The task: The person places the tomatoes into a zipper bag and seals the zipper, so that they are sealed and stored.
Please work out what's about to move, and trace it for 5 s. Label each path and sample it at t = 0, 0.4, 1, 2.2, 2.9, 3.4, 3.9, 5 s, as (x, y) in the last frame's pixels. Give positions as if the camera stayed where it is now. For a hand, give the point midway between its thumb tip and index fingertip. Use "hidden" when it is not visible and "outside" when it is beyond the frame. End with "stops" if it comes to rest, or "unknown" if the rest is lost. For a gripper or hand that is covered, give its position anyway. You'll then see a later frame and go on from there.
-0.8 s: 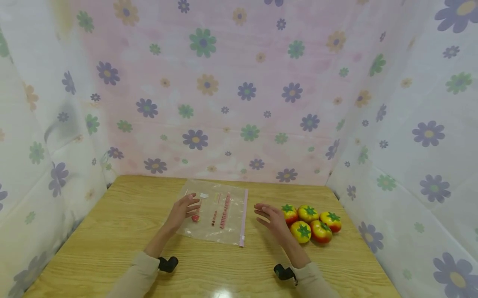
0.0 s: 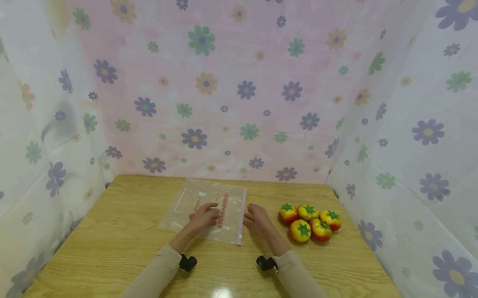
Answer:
clear zipper bag with pink seal: (206, 210) (204, 209) (201, 209) (199, 213) (196, 218) (194, 218) (191, 217) (198, 210)
left hand: (222, 208) (225, 207) (227, 208) (234, 211) (233, 213) (230, 211) (229, 209) (217, 202)
right hand: (252, 207) (248, 207) (237, 210) (237, 210) (237, 210) (232, 215) (234, 212) (241, 204)

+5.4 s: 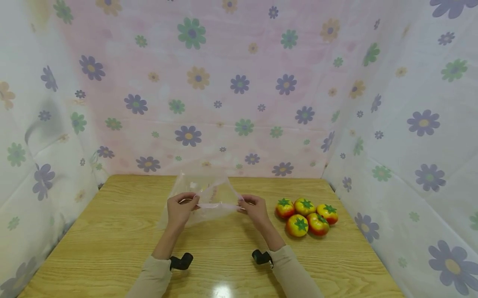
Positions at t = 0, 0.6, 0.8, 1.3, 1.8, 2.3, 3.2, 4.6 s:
left hand: (202, 197) (192, 196) (192, 197) (203, 199) (214, 194) stops
right hand: (243, 201) (245, 200) (246, 199) (242, 202) (243, 203) (253, 199) (277, 198) (296, 224)

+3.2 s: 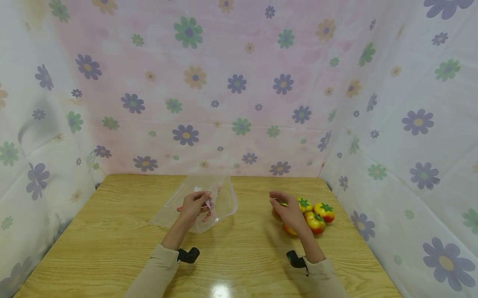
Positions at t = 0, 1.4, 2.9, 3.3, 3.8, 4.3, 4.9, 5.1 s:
yellow-red tomato: (291, 228) (290, 225) (287, 226) (283, 226) (272, 225) (256, 226) (245, 219) (243, 218)
right hand: (274, 197) (293, 223) (291, 226) (287, 224) (277, 223) (263, 224) (252, 218) (249, 217)

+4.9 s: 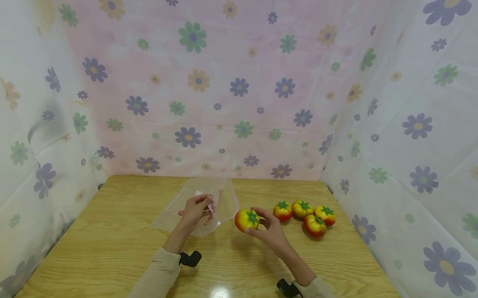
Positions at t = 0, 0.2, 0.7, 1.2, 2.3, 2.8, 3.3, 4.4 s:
yellow-red tomato: (246, 220) (244, 219) (239, 213) (233, 208) (229, 203) stops
right hand: (253, 219) (250, 218) (245, 213) (240, 208) (236, 203) stops

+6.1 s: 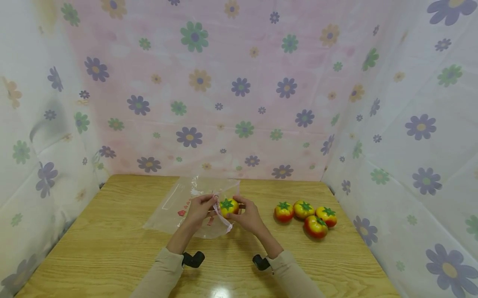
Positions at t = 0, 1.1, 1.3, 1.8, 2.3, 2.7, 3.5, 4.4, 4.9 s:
right hand: (233, 207) (230, 206) (229, 208) (229, 208) (228, 210) (231, 207) (257, 201) (290, 204) (291, 209)

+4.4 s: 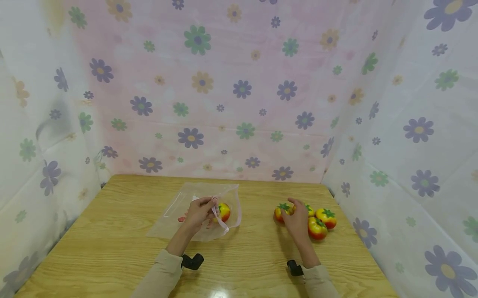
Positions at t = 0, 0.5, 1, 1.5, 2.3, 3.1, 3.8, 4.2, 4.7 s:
yellow-red tomato: (284, 214) (283, 213) (284, 212) (282, 212) (280, 211) (270, 209) (258, 215) (250, 218) (240, 224)
right hand: (289, 205) (291, 210) (291, 211) (288, 211) (286, 210) (276, 208) (264, 215) (256, 218) (246, 224)

